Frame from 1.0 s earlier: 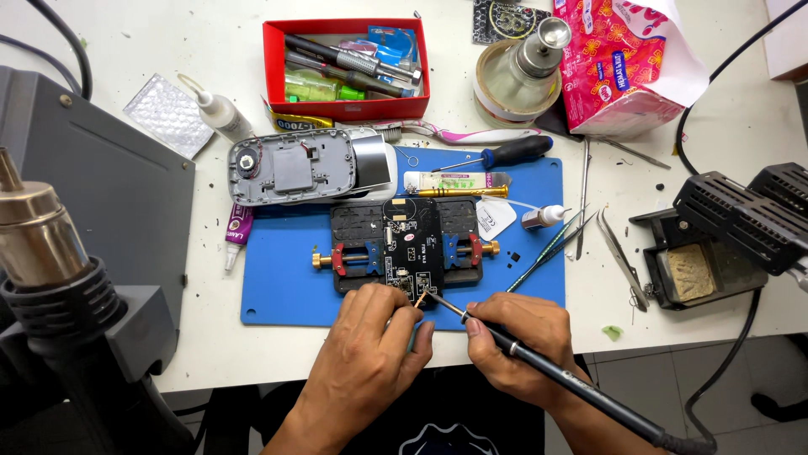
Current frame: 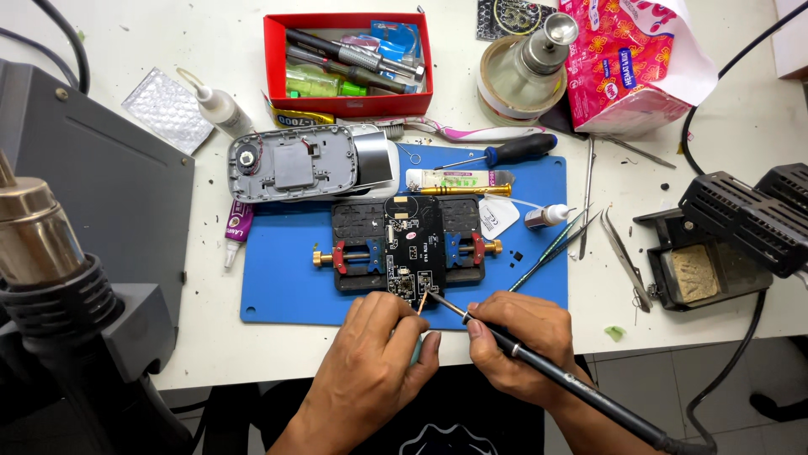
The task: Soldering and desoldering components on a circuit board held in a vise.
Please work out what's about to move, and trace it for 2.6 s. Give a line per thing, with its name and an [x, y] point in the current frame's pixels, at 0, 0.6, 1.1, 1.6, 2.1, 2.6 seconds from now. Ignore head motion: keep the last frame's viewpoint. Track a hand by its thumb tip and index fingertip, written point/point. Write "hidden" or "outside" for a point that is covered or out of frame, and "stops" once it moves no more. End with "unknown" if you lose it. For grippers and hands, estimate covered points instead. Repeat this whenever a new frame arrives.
black soldering iron: [555, 373] [555, 374] [553, 374] [552, 376] [564, 367] [578, 347]
teal spool of copper desoldering wick: [415, 345] [416, 347] [416, 351] [414, 351] [405, 352] [358, 326]
left hand: [439, 332]/[418, 337] [441, 331]/[420, 334] [442, 338]/[422, 341] [438, 338]/[419, 338] [431, 336]/[415, 331] [386, 319]/[374, 290]
right hand: [471, 322]/[472, 319] [472, 321]/[471, 318] [472, 323]/[472, 320] [470, 323]/[470, 322] [491, 322]/[489, 311] [509, 308]/[506, 294]

